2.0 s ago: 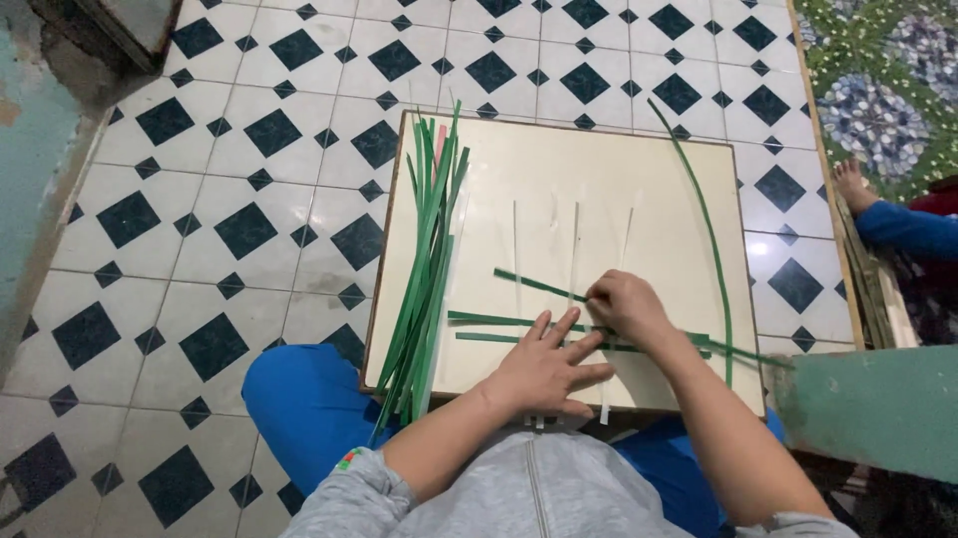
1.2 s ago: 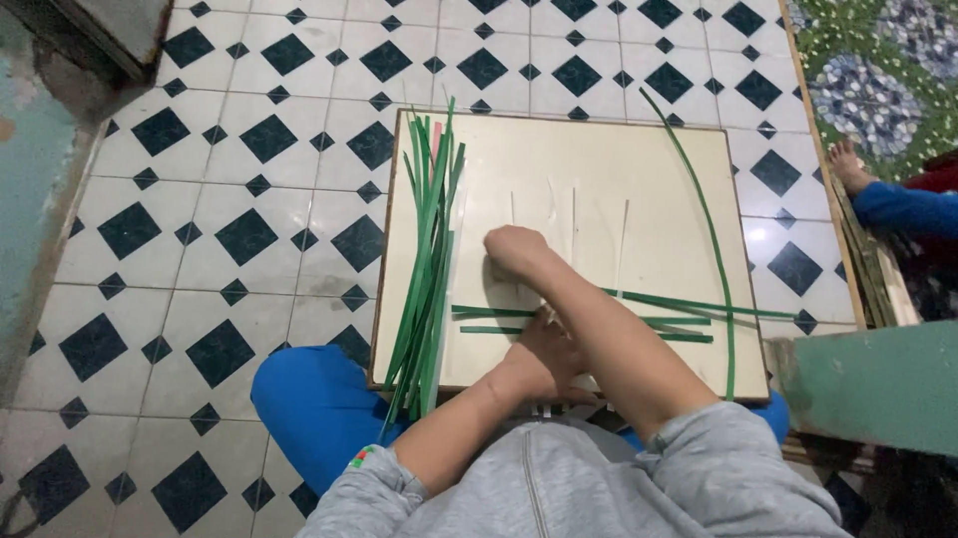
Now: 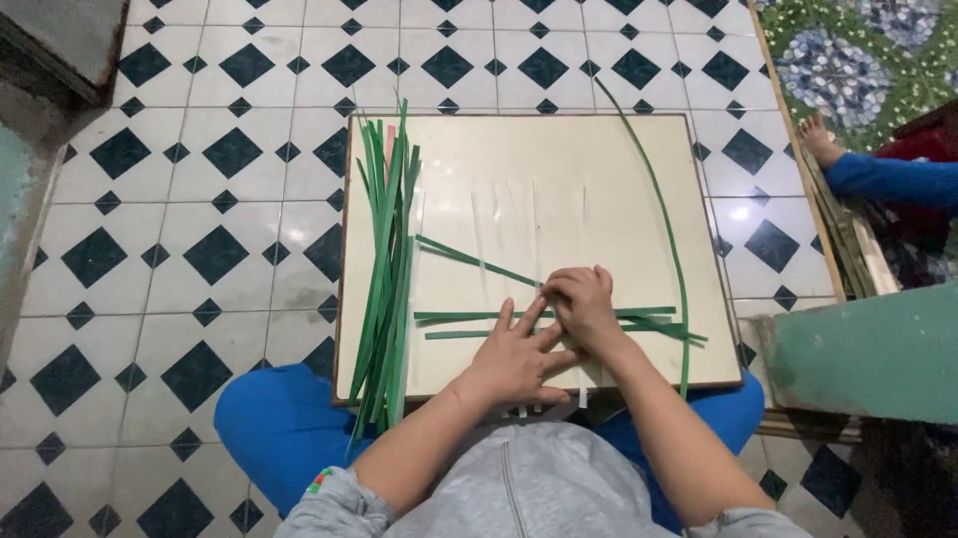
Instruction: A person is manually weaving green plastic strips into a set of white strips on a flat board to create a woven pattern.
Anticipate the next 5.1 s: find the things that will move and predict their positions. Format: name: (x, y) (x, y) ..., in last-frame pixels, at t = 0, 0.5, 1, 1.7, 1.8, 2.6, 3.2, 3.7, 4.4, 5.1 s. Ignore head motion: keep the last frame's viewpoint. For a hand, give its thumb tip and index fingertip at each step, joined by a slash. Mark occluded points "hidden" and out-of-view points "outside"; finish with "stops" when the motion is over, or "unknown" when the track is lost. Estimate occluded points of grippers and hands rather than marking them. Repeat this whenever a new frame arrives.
right hand: (550, 294)/(544, 294) (574, 283)/(566, 283) (579, 298)/(570, 299) (565, 281)/(546, 270) (566, 281)/(549, 269) (570, 306)/(551, 264) (561, 296)/(566, 247) (598, 289)/(604, 246) (567, 294)/(564, 249) (498, 311)/(486, 269)

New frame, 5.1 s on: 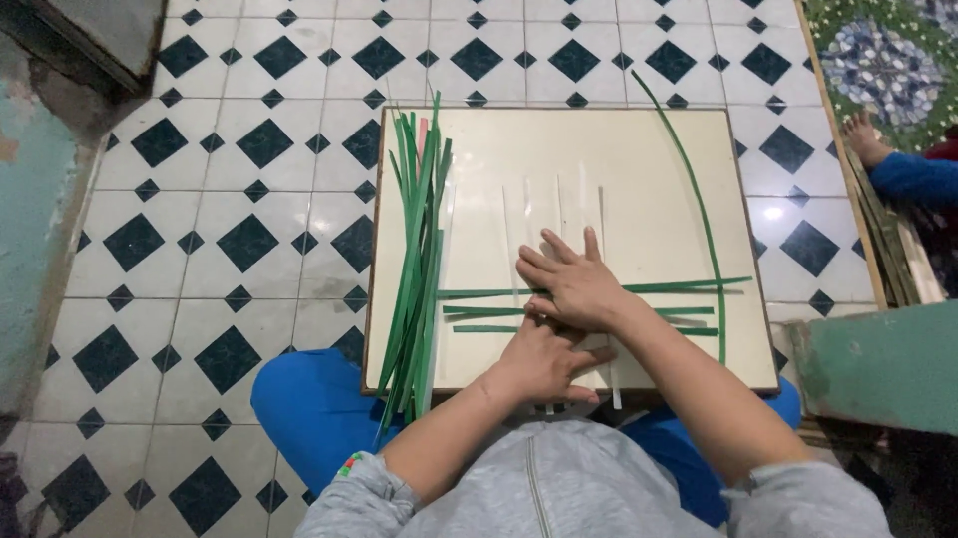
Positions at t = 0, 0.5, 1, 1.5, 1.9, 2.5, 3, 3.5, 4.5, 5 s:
left hand: (605, 403)/(616, 356) (602, 399)/(615, 353) (619, 397)/(583, 365) (615, 400)/(606, 350) stops
right hand: (526, 305)/(514, 262) (528, 313)/(521, 266) (510, 325)/(504, 274) (518, 322)/(513, 279) (517, 324)/(510, 277) (514, 321)/(506, 281) (570, 311)/(559, 274) (556, 304)/(555, 267) (576, 308)/(586, 269) (463, 289)/(459, 278)

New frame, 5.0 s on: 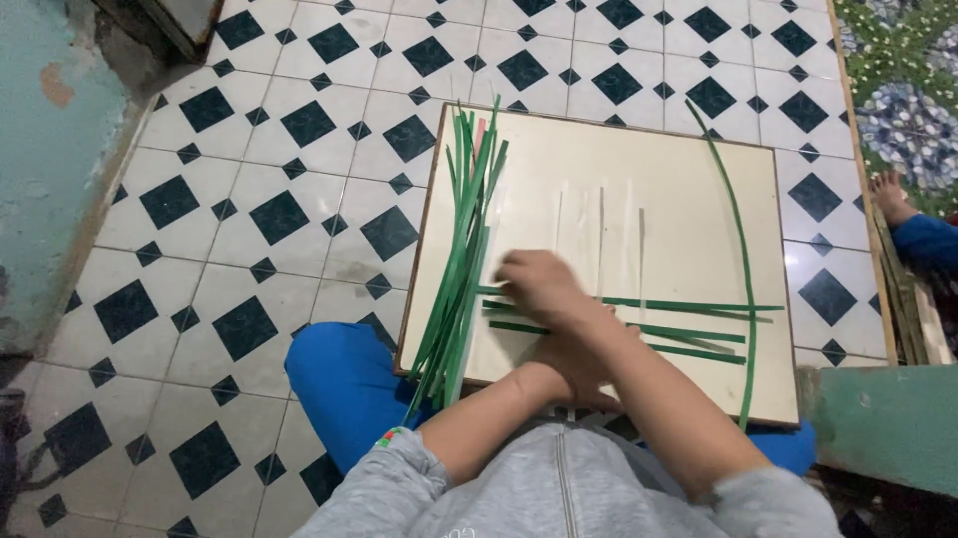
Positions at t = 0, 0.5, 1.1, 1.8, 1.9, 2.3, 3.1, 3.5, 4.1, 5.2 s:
left hand: (636, 409)/(638, 363) (595, 401)/(639, 377) (594, 400)/(639, 376) (621, 408)/(626, 356) (619, 408)/(627, 358) (626, 408)/(644, 362) stops
right hand: (504, 285)/(501, 274) (436, 316)/(448, 319) (441, 323)/(435, 317) (606, 309)/(586, 303) (604, 311)/(587, 305) (622, 306)/(609, 292) (623, 352)/(617, 314) (617, 346)/(591, 314) (616, 337)/(607, 311) (570, 323)/(561, 304)

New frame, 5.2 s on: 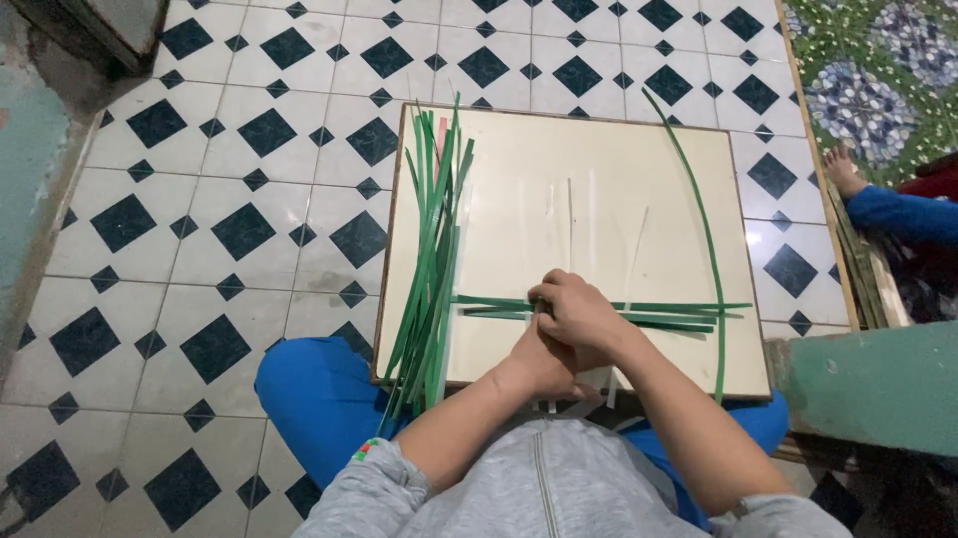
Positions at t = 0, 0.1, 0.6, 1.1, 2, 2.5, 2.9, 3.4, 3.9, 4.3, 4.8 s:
green plastic strip: hidden hidden hidden hidden hidden hidden hidden hidden (434, 257) (442, 250) (488, 232)
left hand: (606, 398)/(603, 339) (604, 395)/(609, 341) (605, 401)/(621, 356) (609, 399)/(621, 356) (605, 399)/(624, 355) (605, 401)/(625, 360) (607, 406)/(615, 364) (602, 395)/(618, 346) (601, 389)/(610, 353) (601, 391)/(610, 353) (594, 394)/(621, 355)
right hand: (543, 318)/(533, 300) (548, 318)/(537, 300) (648, 326)/(644, 310) (628, 325)/(623, 300) (614, 347)/(613, 290) (613, 348)/(611, 294) (585, 294)/(573, 262) (450, 281)/(450, 282) (433, 285)/(442, 287) (443, 280)/(449, 286) (473, 231)/(487, 228)

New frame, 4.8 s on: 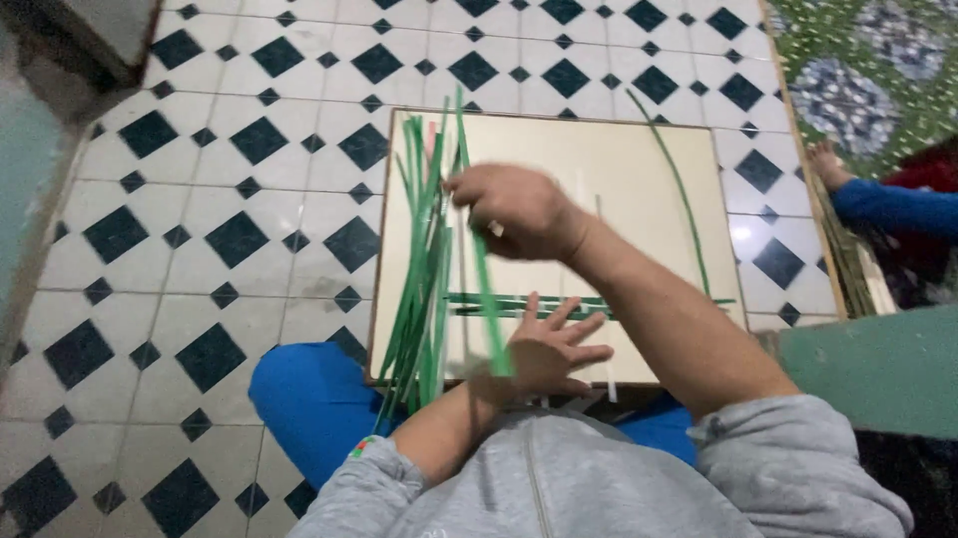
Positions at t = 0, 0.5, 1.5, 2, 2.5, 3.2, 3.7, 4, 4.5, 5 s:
green plastic strip: (477, 232) (785, 274) (738, 260) (749, 275) (704, 318) (712, 340) (702, 325) (690, 338) (661, 327) (685, 297)
right hand: (463, 230)/(476, 227) (698, 267)/(699, 272) (649, 251)/(645, 244) (575, 262)/(572, 247) (576, 237)/(582, 239) (587, 206)/(589, 213) (561, 221)/(567, 220) (562, 211)/(561, 213) (555, 216)/(549, 214) (527, 239)/(523, 231)

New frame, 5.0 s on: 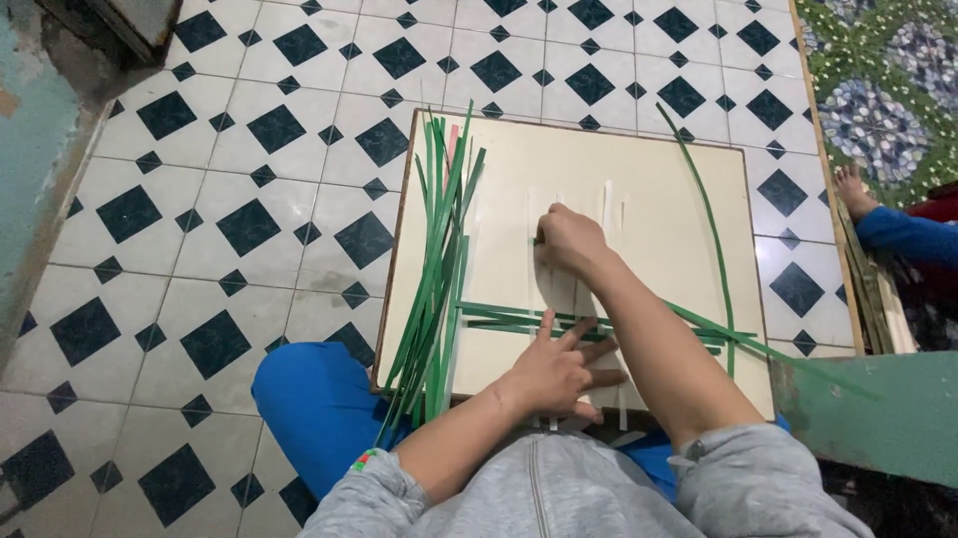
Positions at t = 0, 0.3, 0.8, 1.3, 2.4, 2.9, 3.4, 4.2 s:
green plastic strip: (704, 323) (697, 336) (669, 300) (667, 290) (644, 295) (640, 307) (636, 325) (661, 305)
right hand: (544, 250)/(541, 242) (562, 243)/(564, 237) (538, 240)/(531, 222) (650, 291)/(639, 284) (653, 293)/(638, 292) (653, 304)/(637, 307) (611, 292)/(609, 284) (575, 307)/(563, 304)

